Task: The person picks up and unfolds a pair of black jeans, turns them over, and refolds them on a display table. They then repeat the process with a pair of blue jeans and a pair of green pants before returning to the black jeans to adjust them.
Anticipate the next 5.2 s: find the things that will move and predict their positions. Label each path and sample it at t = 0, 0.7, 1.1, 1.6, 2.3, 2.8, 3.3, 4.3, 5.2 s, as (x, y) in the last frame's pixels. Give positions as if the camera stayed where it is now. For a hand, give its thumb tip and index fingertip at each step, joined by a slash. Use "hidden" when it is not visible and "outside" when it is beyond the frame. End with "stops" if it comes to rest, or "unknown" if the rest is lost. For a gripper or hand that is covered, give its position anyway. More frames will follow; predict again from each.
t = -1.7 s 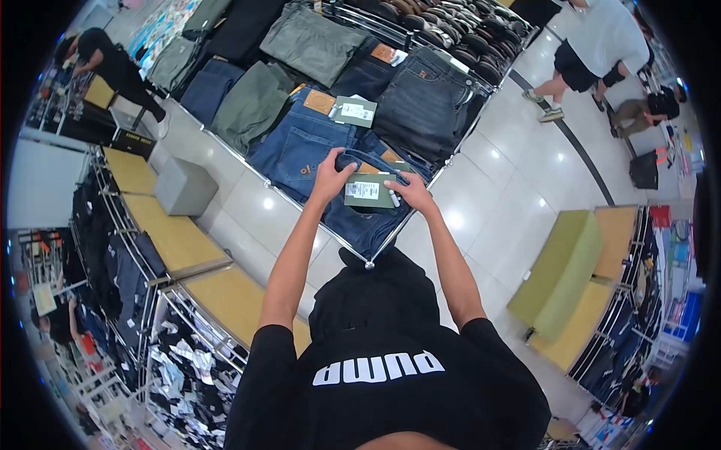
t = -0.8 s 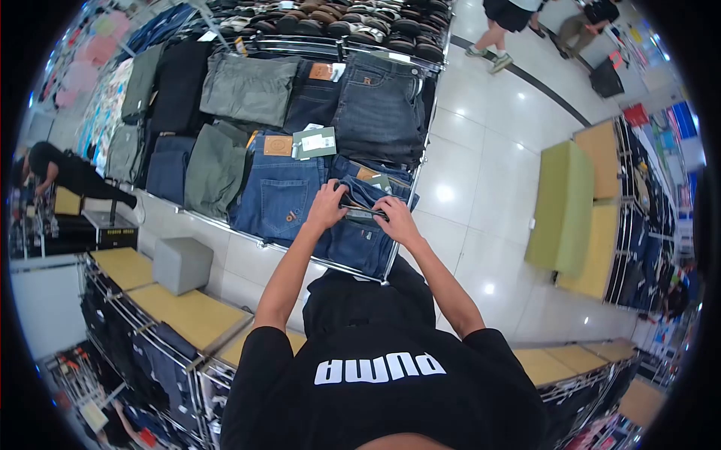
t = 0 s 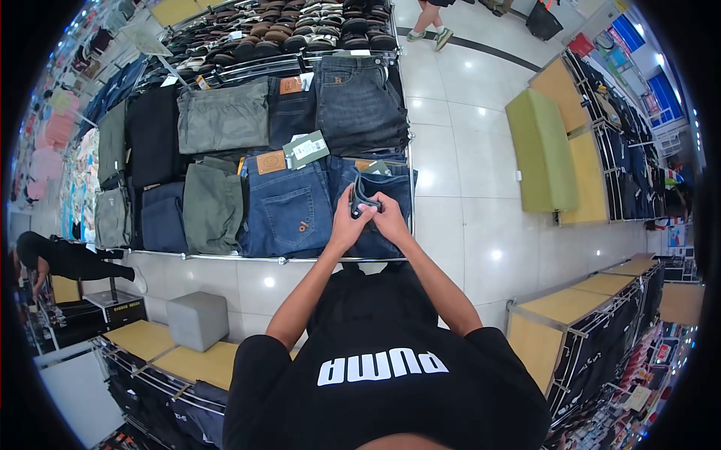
dark blue jeans with a green tag: (366, 220) (354, 189) (351, 196) (382, 248) (363, 218) (370, 210) (362, 209) (363, 212) (367, 211)
left hand: (370, 208)/(350, 185) (273, 167)/(274, 161) (270, 157)/(273, 149) (380, 245)/(379, 221) (346, 198)/(339, 174) (344, 175)/(334, 177) (356, 172)/(346, 172) (350, 174)/(344, 179) (369, 184)/(368, 153)
right hand: (363, 206)/(369, 204) (447, 157)/(447, 151) (425, 158)/(417, 153) (385, 238)/(392, 210) (392, 204)/(394, 187) (405, 184)/(406, 175) (370, 227)/(375, 207) (363, 168)/(373, 179) (376, 178)/(380, 176)

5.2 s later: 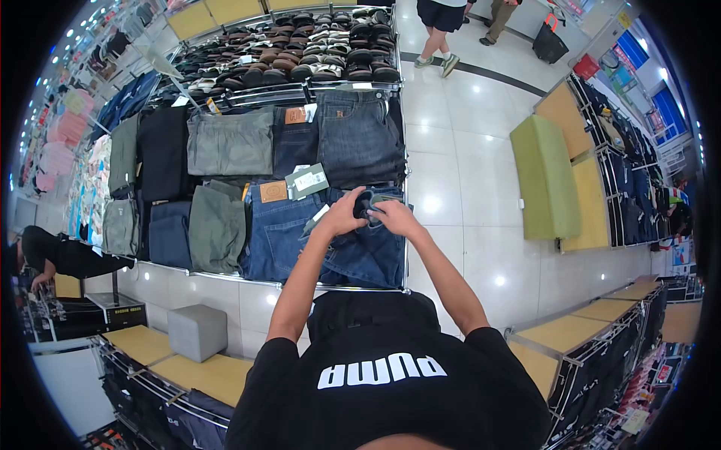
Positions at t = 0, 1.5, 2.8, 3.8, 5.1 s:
left hand: (363, 220)/(364, 190) (345, 226)/(341, 213) (343, 209)/(327, 210) (311, 238)/(314, 225) (300, 215)/(302, 224)
right hand: (370, 214)/(375, 211) (369, 215)/(373, 209) (347, 228)/(343, 198) (355, 194)/(356, 192) (376, 221)/(376, 208)

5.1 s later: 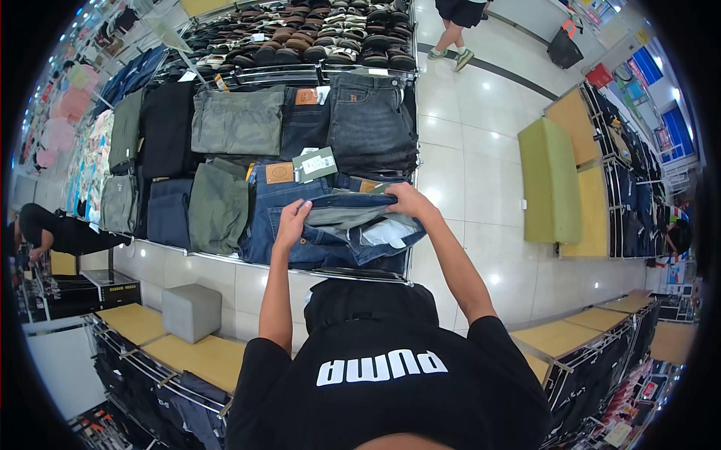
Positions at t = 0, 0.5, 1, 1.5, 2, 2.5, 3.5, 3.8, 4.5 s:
dark blue jeans with a green tag: (358, 228) (356, 228) (360, 231) (361, 224) (358, 219) (358, 227) (346, 188) (349, 203) (352, 212)
left hand: (308, 200)/(309, 208) (311, 224)/(307, 207) (344, 201)/(340, 197) (350, 199)/(343, 185) (350, 259)/(351, 236) (329, 199)/(330, 203) (290, 142)/(303, 132) (325, 189)/(320, 184) (347, 201)/(347, 193)
right hand: (385, 210)/(386, 197) (366, 195)/(368, 186) (366, 206)/(371, 195) (392, 191)/(392, 190) (378, 237)/(370, 222) (377, 193)/(382, 198) (359, 126)/(358, 128) (376, 178)/(376, 172) (378, 188)/(373, 176)

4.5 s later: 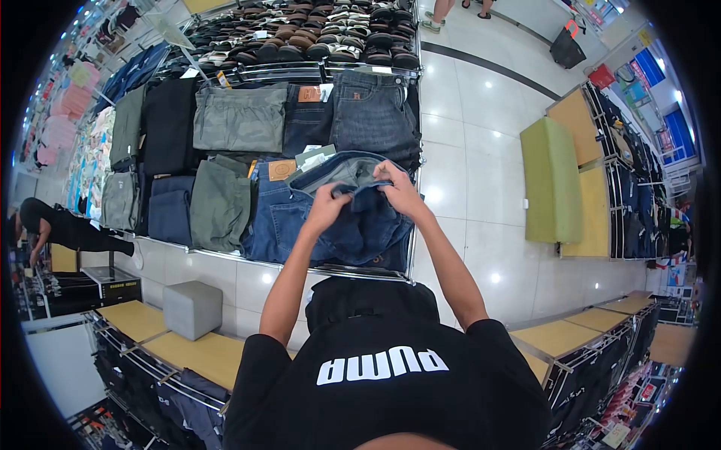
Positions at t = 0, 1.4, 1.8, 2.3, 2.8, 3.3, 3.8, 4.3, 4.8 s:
left hand: (350, 199)/(350, 191) (364, 195)/(361, 202) (356, 209)/(355, 218) (351, 207)/(356, 215) (352, 207)/(354, 213) (344, 205)/(348, 211) (351, 209)/(354, 214) (369, 210)/(371, 216) (350, 211)/(350, 219)
right hand: (381, 187)/(377, 174) (368, 189)/(378, 193) (366, 187)/(375, 195) (398, 186)/(399, 191) (353, 223)/(363, 213) (348, 220)/(352, 222) (353, 223)/(360, 228) (361, 232)/(368, 236) (382, 201)/(387, 181)

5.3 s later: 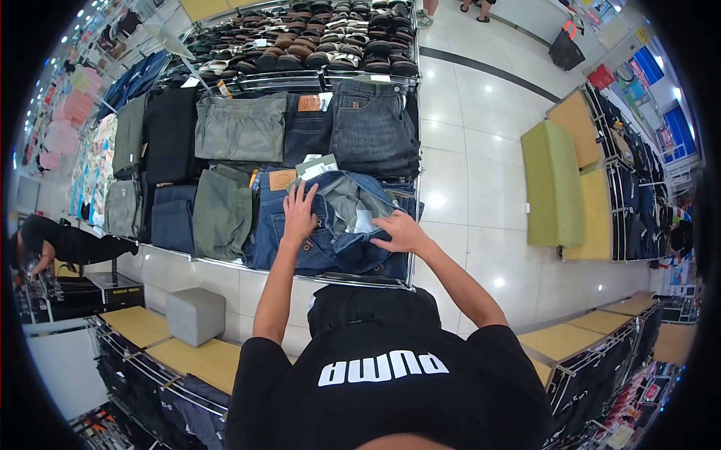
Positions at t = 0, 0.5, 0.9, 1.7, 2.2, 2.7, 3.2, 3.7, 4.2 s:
dark blue jeans with a green tag: (347, 225) (352, 225) (353, 223) (342, 224) (359, 241) (361, 240) (355, 241) (364, 255) (358, 229)
left hand: (312, 211)/(314, 190) (305, 215)/(300, 212) (311, 212)/(304, 185) (240, 183)/(254, 203) (317, 147)/(327, 168) (326, 143)/(345, 174) (351, 153)/(377, 178) (359, 161)/(372, 183) (306, 149)/(328, 171)
right hand: (374, 241)/(374, 224) (393, 210)/(405, 190) (396, 206)/(401, 186) (405, 198)/(400, 190) (365, 200)/(359, 196) (368, 211)/(369, 214) (367, 218)/(362, 218) (373, 239)/(373, 243) (380, 230)/(371, 206)

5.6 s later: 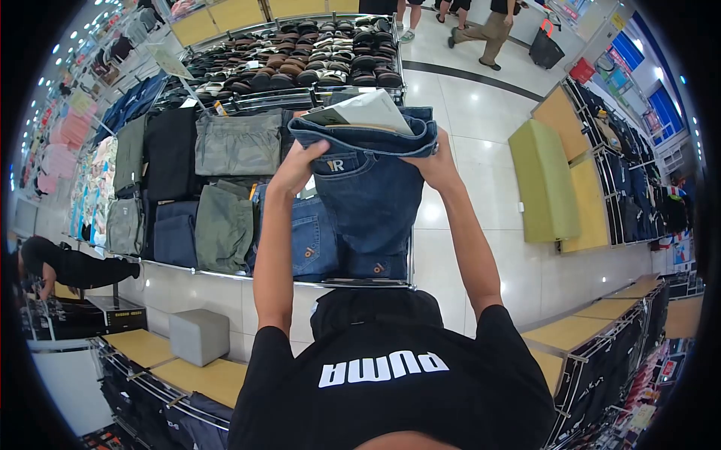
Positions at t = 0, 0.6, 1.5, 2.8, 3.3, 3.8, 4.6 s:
dark blue jeans with a green tag: (367, 180) (375, 168) (379, 150) (367, 235) stops
left hand: (323, 141)/(323, 119) (323, 157)/(297, 129) (309, 158)/(272, 129) (340, 207)/(335, 192) (368, 229)/(359, 206) (369, 248)/(365, 224) (334, 273)/(340, 260)
right hand: (390, 154)/(395, 125) (424, 153)/(426, 140) (440, 143)/(443, 111) (390, 220)/(390, 205) (378, 221)/(387, 199) (366, 240)/(371, 217) (352, 259)/(360, 237)

